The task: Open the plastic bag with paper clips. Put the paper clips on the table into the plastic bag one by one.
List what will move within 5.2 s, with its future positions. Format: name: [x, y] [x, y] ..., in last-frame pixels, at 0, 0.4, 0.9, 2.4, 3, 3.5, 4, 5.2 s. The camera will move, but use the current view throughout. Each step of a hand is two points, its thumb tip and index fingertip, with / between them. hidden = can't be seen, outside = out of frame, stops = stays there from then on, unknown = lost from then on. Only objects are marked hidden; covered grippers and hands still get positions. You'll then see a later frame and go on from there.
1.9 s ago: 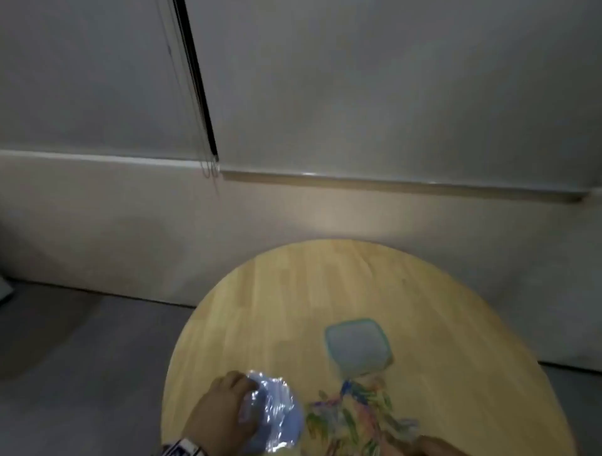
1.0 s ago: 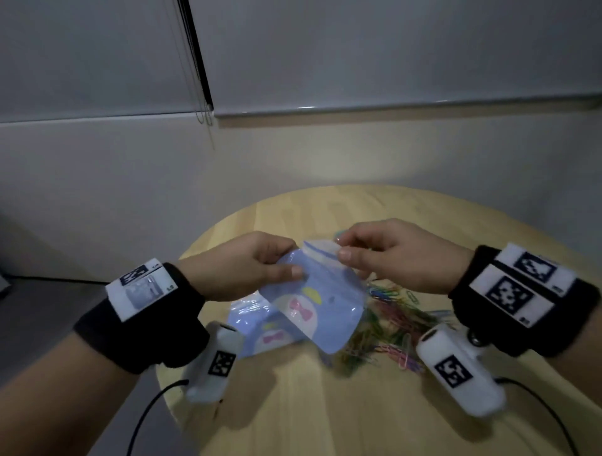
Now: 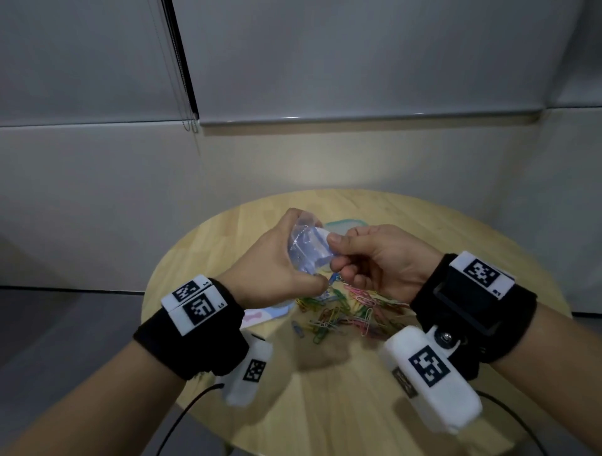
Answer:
blue and clear plastic bag: [309, 248] [318, 258] [314, 285] [342, 250] [335, 262] [320, 261] [331, 262] [339, 251]
bunch of red and pink paper clips: hidden hidden [362, 298] [357, 231] hidden hidden hidden hidden
bunch of colored paper clips: hidden hidden hidden hidden hidden [389, 299] [389, 242] [344, 229]
left hand: [325, 279]/[321, 230] [342, 296]/[333, 256] [331, 319]/[315, 272] [360, 276]/[330, 238] [375, 287]/[358, 247] [347, 286]/[325, 244] [358, 291]/[328, 245] [359, 280]/[335, 229]
right hand: [324, 239]/[340, 248] [334, 258]/[312, 261] [366, 321]/[358, 290] [362, 227]/[361, 227] [343, 237]/[330, 236] [394, 314]/[394, 297] [382, 236]/[382, 231] [350, 233]/[350, 242]

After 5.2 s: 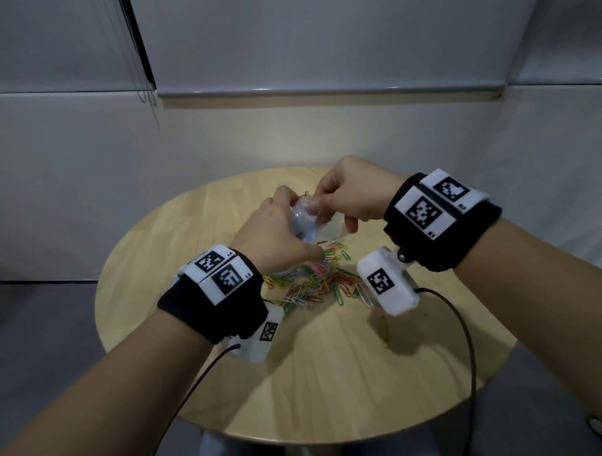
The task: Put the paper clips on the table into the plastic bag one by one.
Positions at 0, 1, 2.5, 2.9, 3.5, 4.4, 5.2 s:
blue and clear plastic bag: [304, 224] [274, 226] [314, 225] [296, 228] [283, 231] [315, 221] [316, 220]
left hand: [324, 253]/[299, 202] [303, 251]/[274, 211] [343, 255]/[305, 210] [326, 253]/[291, 213] [312, 258]/[277, 218] [356, 247]/[303, 207] [299, 233]/[302, 229]
right hand: [313, 205]/[314, 214] [332, 289]/[327, 259] [325, 195]/[327, 187] [383, 325]/[353, 271] [352, 277]/[344, 272] [313, 193]/[325, 190] [340, 189]/[343, 194]

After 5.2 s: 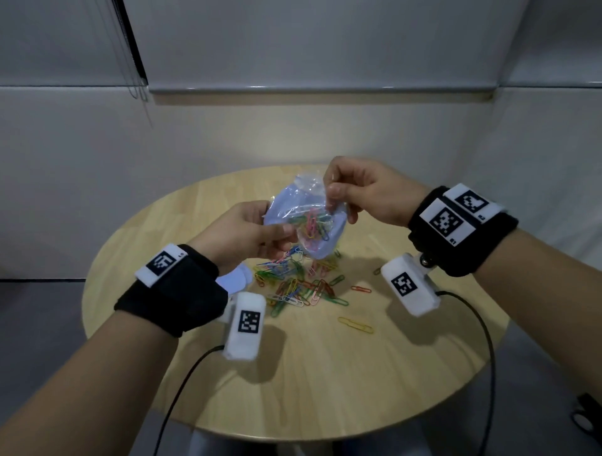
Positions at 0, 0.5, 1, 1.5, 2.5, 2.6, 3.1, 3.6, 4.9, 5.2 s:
blue and clear plastic bag: [307, 218] [318, 231] [313, 234] [291, 245] [267, 250] [268, 248] [296, 231] [286, 231] [281, 245] [297, 240]
large yellow paper clip: [356, 325] [356, 325] [356, 325] [356, 325] [356, 325] [356, 325] [356, 325] [356, 325] hidden [314, 178]
bunch of red and pink paper clips: hidden hidden hidden hidden [313, 271] [316, 249] [288, 179] hidden hidden hidden
bunch of red and green paper clips: hidden hidden hidden hidden hidden hidden hidden [344, 295] [344, 273] [316, 171]
left hand: [290, 232]/[293, 227] [306, 250]/[305, 245] [317, 248]/[323, 231] [321, 242]/[279, 200] [291, 262]/[271, 220] [293, 261]/[271, 216] [326, 240]/[281, 205] [317, 234]/[276, 205] [311, 251]/[275, 217] [327, 251]/[286, 217]
right hand: [330, 188]/[334, 192] [340, 202]/[341, 206] [308, 225]/[310, 214] [284, 216]/[281, 211] [321, 272]/[312, 266] [320, 252]/[314, 243] [292, 200]/[299, 186] [315, 185]/[306, 184] [339, 273]/[335, 267] [319, 187]/[322, 177]

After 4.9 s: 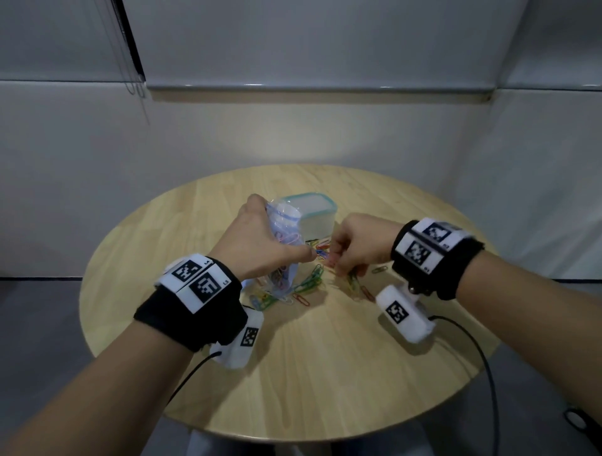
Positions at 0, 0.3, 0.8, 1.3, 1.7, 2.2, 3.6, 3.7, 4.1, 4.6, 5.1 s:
blue and clear plastic bag: [283, 244] [299, 239] [301, 236] [301, 242] [298, 244] [276, 235] [274, 244] [278, 247] [308, 250] [302, 245] [297, 247]
bunch of red and green paper clips: [346, 273] [320, 170] hidden hidden hidden hidden hidden hidden hidden hidden hidden
bunch of blue and red paper clips: hidden hidden hidden hidden hidden [319, 254] [317, 247] [319, 231] [315, 220] hidden hidden
left hand: [313, 250]/[276, 216] [329, 251]/[288, 216] [335, 242]/[288, 210] [335, 240]/[293, 213] [333, 244]/[291, 213] [311, 240]/[269, 209] [305, 250]/[267, 216] [308, 254]/[270, 218] [333, 266]/[296, 223] [336, 248]/[292, 213] [330, 248]/[292, 219]
right hand: [340, 272]/[336, 266] [322, 186]/[325, 177] [301, 185]/[303, 192] [293, 194]/[299, 232] [292, 183]/[297, 221] [380, 264]/[375, 256] [335, 260]/[331, 256] [335, 244]/[332, 239] [326, 222]/[325, 219] [312, 212]/[309, 210] [308, 230]/[295, 241]

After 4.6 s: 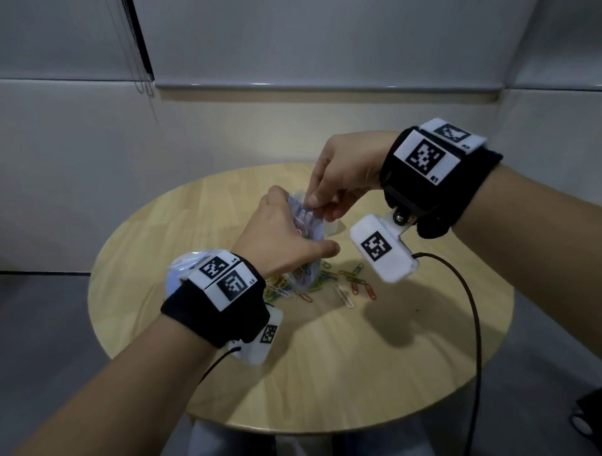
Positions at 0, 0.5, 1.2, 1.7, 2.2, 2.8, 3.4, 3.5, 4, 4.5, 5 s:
blue and clear plastic bag: [306, 241] [300, 243] [272, 239] [282, 245] [284, 249] [313, 245] [268, 236] [266, 237] [271, 242] [282, 248] [300, 243]
bunch of green and yellow paper clips: hidden hidden hidden hidden hidden hidden hidden hidden [305, 275] [325, 249] [302, 203]
left hand: [339, 245]/[296, 210] [333, 244]/[296, 215] [302, 241]/[265, 212] [311, 247]/[276, 215] [313, 253]/[277, 220] [349, 241]/[305, 212] [301, 230]/[260, 206] [299, 231]/[257, 206] [304, 239]/[262, 212] [315, 248]/[275, 217] [338, 243]/[289, 211]
right hand: [315, 208]/[312, 207] [311, 226]/[298, 237] [364, 263]/[360, 263] [340, 304]/[360, 294] [350, 293]/[348, 287] [304, 208]/[309, 195] [302, 286]/[323, 266] [301, 295]/[321, 276] [319, 285]/[318, 276] [334, 260]/[330, 255] [301, 212]/[303, 202]

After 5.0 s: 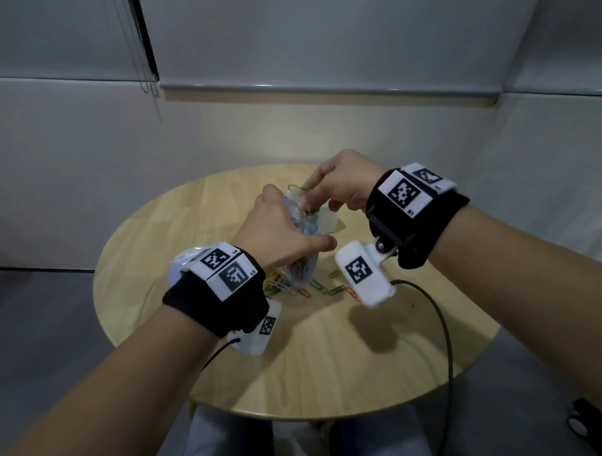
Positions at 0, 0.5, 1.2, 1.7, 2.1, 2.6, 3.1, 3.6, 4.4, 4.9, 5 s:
blue and clear plastic bag: [300, 239] [301, 234] [306, 227] [308, 234] [309, 233] [273, 227] [238, 235] [259, 236] [297, 238] stops
bunch of blue and pink paper clips: hidden hidden hidden hidden hidden [303, 241] [294, 248] [307, 255] [289, 206] hidden hidden
left hand: [336, 239]/[290, 207] [336, 229]/[290, 202] [330, 254]/[295, 201] [312, 260]/[304, 212] [325, 253]/[301, 206] [294, 231]/[263, 203] [257, 240]/[230, 210] [285, 244]/[251, 211] [327, 243]/[288, 209] stops
right hand: [302, 208]/[303, 199] [309, 182]/[294, 195] [309, 205]/[309, 204] [316, 218]/[319, 214] [309, 213]/[312, 214] [303, 174]/[299, 169] [308, 253]/[302, 248] [319, 255]/[318, 253] [283, 203]/[289, 197] [297, 210]/[289, 231] [291, 216]/[289, 241]

